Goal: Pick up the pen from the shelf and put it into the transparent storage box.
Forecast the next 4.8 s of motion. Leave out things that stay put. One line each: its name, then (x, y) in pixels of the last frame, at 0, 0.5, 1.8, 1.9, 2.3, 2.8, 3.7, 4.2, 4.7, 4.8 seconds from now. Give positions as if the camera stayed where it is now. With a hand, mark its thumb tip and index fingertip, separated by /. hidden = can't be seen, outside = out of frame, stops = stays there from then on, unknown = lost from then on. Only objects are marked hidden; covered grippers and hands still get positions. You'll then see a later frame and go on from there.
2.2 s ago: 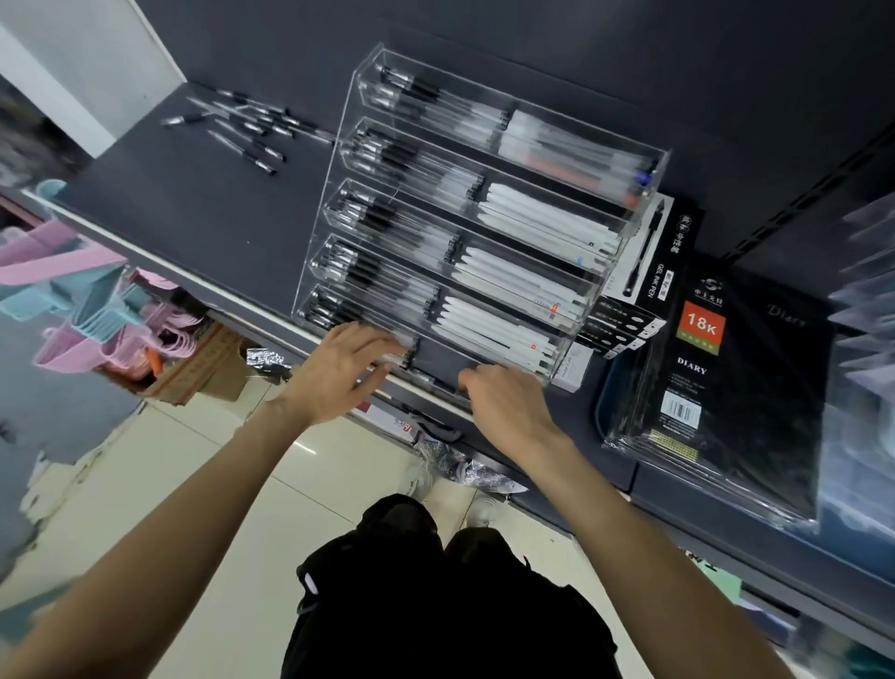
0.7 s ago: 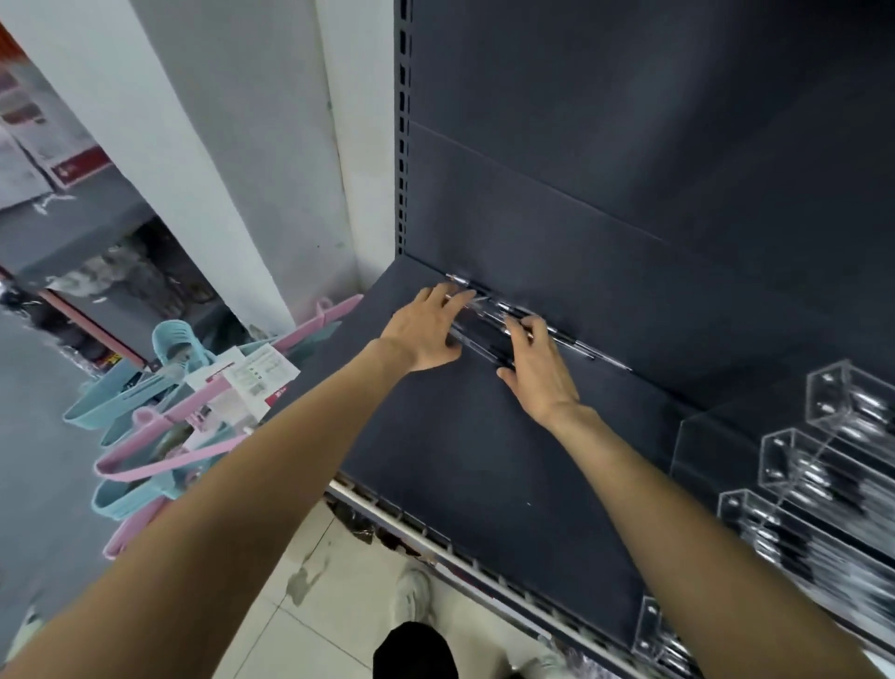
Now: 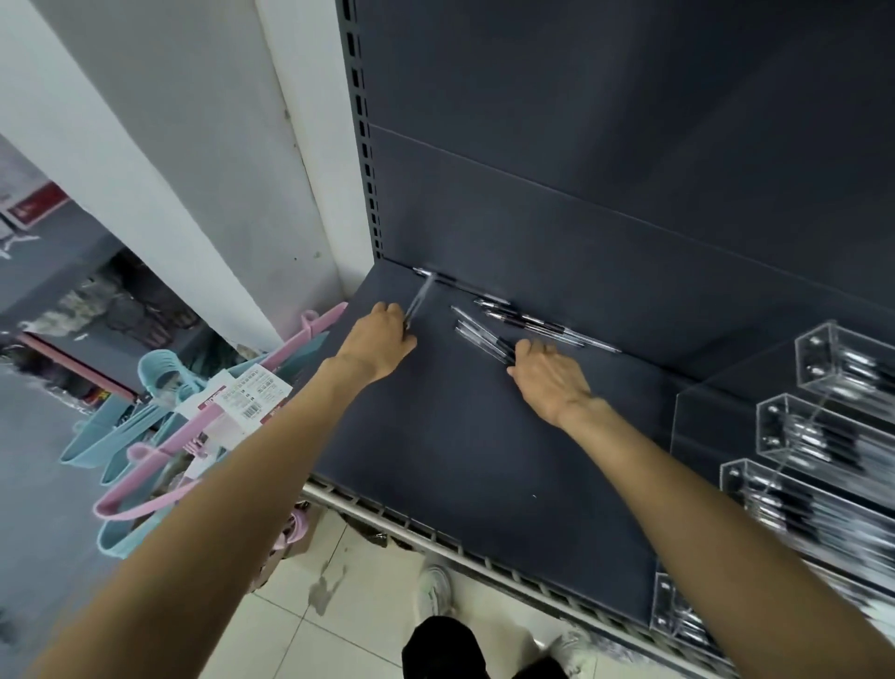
larger bunch of black-capped clear pens: (485, 339) (515, 389) (535, 489) (543, 491) (617, 494) outside outside outside outside outside
left hand: (406, 331)/(395, 324) (485, 404)/(502, 374) (577, 483)/(586, 488) (588, 492)/(596, 490) (624, 449)/(631, 450) outside outside outside outside outside
right hand: (510, 360)/(524, 352) (520, 430)/(510, 436) (588, 428)/(586, 419) (586, 434)/(598, 442) (671, 470)/(677, 470) outside outside outside outside outside

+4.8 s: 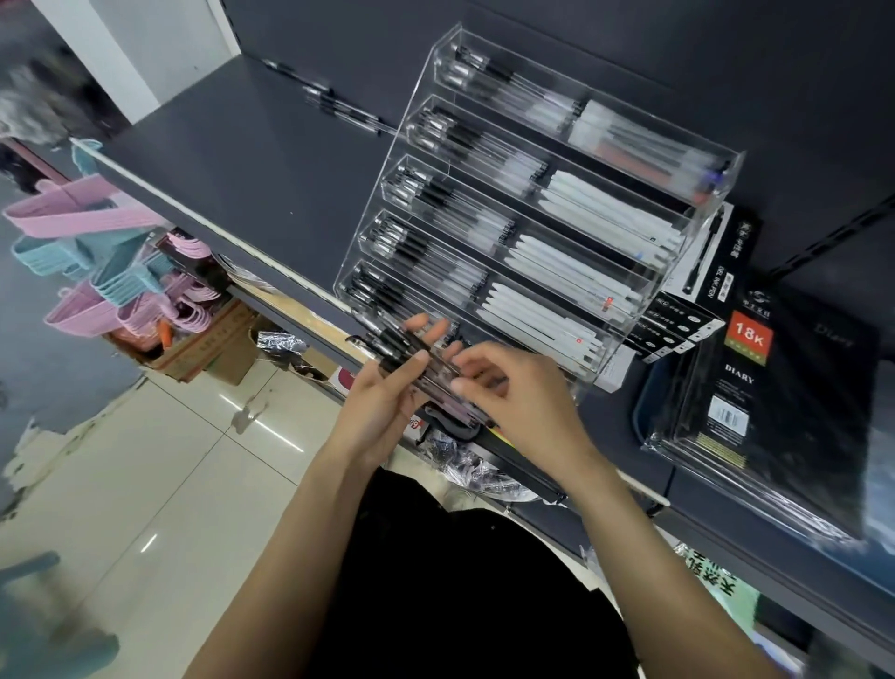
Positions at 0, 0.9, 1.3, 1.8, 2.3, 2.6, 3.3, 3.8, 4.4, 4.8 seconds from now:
larger bunch of black-capped clear pens: (422, 371) (410, 369) (439, 378) (416, 383) (405, 382) (429, 381) (382, 380) (423, 357) (502, 369) (500, 367)
left hand: (425, 352)/(431, 318) (412, 359)/(401, 316) (447, 362)/(441, 316) (409, 349)/(413, 329) (401, 350)/(403, 333) (429, 352)/(432, 320) (382, 337)/(395, 337) (419, 336)/(428, 316) (445, 338)/(442, 314) (450, 349)/(457, 336)
right hand: (452, 380)/(452, 361) (543, 375)/(527, 377) (461, 388)/(459, 375) (579, 398)/(561, 391) (526, 385)/(513, 373) (487, 367)/(488, 360) (527, 384)/(527, 375) (519, 373)/(517, 367) (553, 408)/(546, 393) (565, 388)/(547, 384)

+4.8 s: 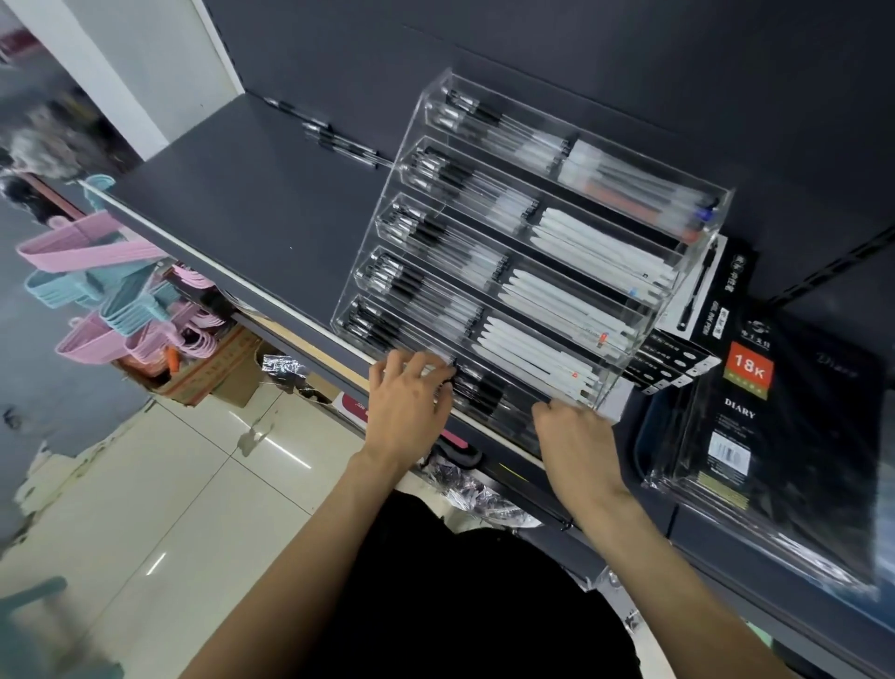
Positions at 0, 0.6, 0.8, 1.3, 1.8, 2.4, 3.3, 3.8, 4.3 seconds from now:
smaller bunch of black-capped clear pens: (343, 143) (343, 143) (343, 143) (343, 143) (332, 160) (239, 123) (229, 146) (232, 181) (237, 195)
left hand: (446, 383)/(453, 369) (196, 224)/(206, 211) (209, 172)/(199, 143) (267, 124)/(272, 88) (286, 120)/(291, 120) (215, 106)/(236, 97) (199, 145)/(213, 110) (229, 172)/(246, 164) (246, 196)/(252, 186)
right hand: (561, 423)/(543, 418) (301, 246)/(290, 227) (316, 176)/(321, 156) (343, 160)/(357, 138) (339, 169)/(350, 173) (231, 136)/(224, 133) (217, 153)/(220, 163) (214, 185)/(225, 185) (281, 223)/(307, 205)

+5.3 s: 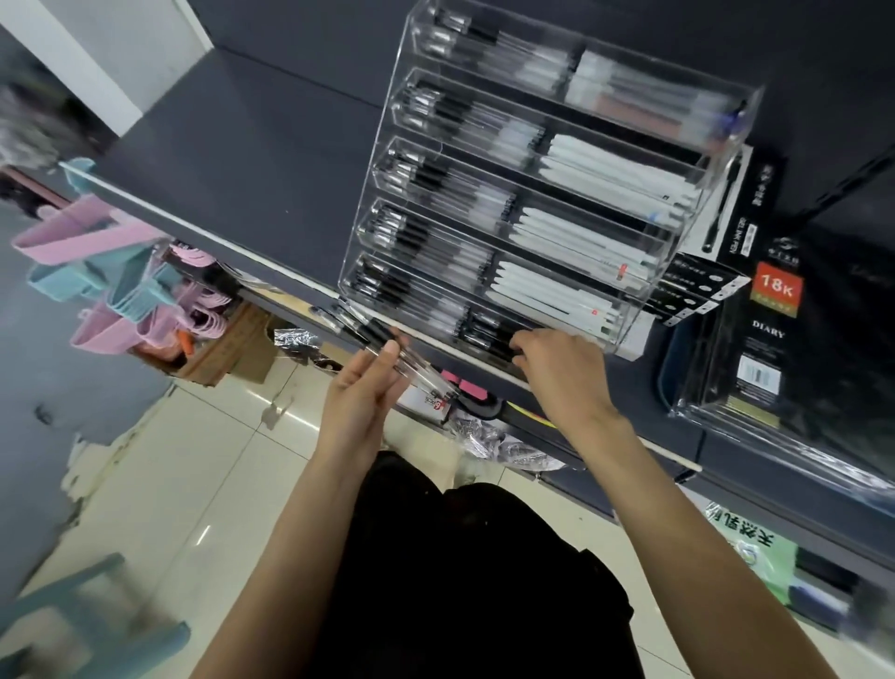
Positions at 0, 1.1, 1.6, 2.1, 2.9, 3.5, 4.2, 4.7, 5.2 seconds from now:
smaller bunch of black-capped clear pens: (385, 350) (363, 353) (392, 345) (406, 328) (409, 333) (413, 318) (406, 293) stops
left hand: (399, 347)/(396, 357) (374, 351)/(362, 344) (403, 344)/(392, 336) (424, 332)/(421, 327) (409, 327)/(401, 316) (405, 306)/(405, 306) (367, 296)/(375, 281) (382, 307)/(381, 284) (389, 301)/(387, 273)
right hand: (519, 348)/(515, 345) (497, 345)/(491, 329) (521, 350)/(507, 339) (433, 348)/(432, 336) (554, 370)/(545, 358) (431, 335)/(432, 323) (424, 309)/(424, 302) (426, 315)/(418, 309) (432, 319)/(425, 301)

